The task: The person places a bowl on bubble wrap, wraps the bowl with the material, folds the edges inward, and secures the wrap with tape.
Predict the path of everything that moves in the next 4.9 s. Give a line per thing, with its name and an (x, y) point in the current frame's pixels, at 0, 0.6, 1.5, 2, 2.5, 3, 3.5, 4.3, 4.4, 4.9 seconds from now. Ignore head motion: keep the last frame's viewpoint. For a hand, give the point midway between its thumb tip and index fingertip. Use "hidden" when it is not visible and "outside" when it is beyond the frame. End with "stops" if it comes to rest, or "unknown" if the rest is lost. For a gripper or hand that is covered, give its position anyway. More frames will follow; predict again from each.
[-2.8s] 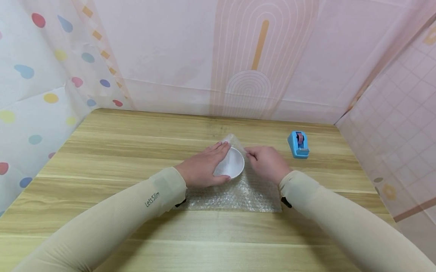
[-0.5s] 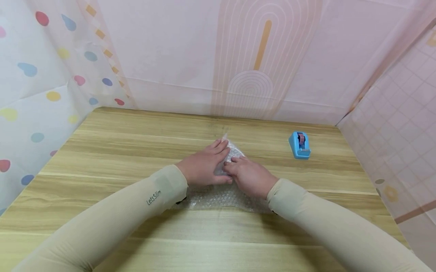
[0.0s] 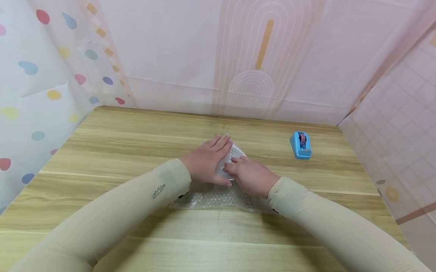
right hand: (217, 172) (217, 171) (219, 172) (229, 162) (252, 155) (255, 168) (257, 179) (258, 178) (259, 178) (260, 174)

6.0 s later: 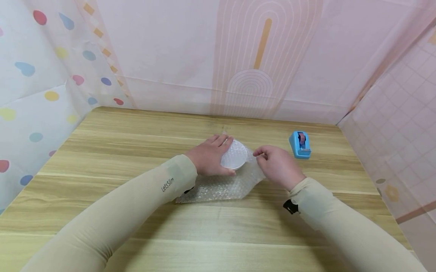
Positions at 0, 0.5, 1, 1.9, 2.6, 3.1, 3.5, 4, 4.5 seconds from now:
clear bubble wrap sheet: (228, 170) (224, 169) (223, 169) (221, 169) (221, 170) (221, 170) (219, 170) (217, 170) (213, 167)
right hand: (245, 156) (235, 151) (232, 152) (224, 151) (220, 164) (215, 166) (210, 162) (206, 159) (203, 156)

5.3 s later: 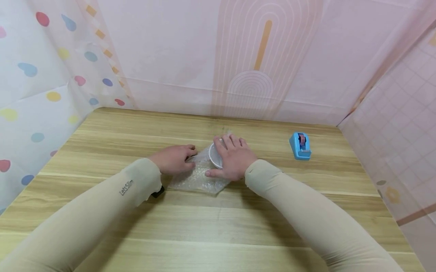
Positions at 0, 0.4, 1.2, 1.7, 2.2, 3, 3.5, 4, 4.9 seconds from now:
clear bubble wrap sheet: (210, 166) (209, 165) (210, 161) (209, 159) (208, 159) (208, 157) (210, 157) (211, 157) (215, 157)
left hand: (188, 157) (186, 156) (181, 156) (175, 163) (167, 165) (170, 157) (176, 151) (178, 148) (193, 144)

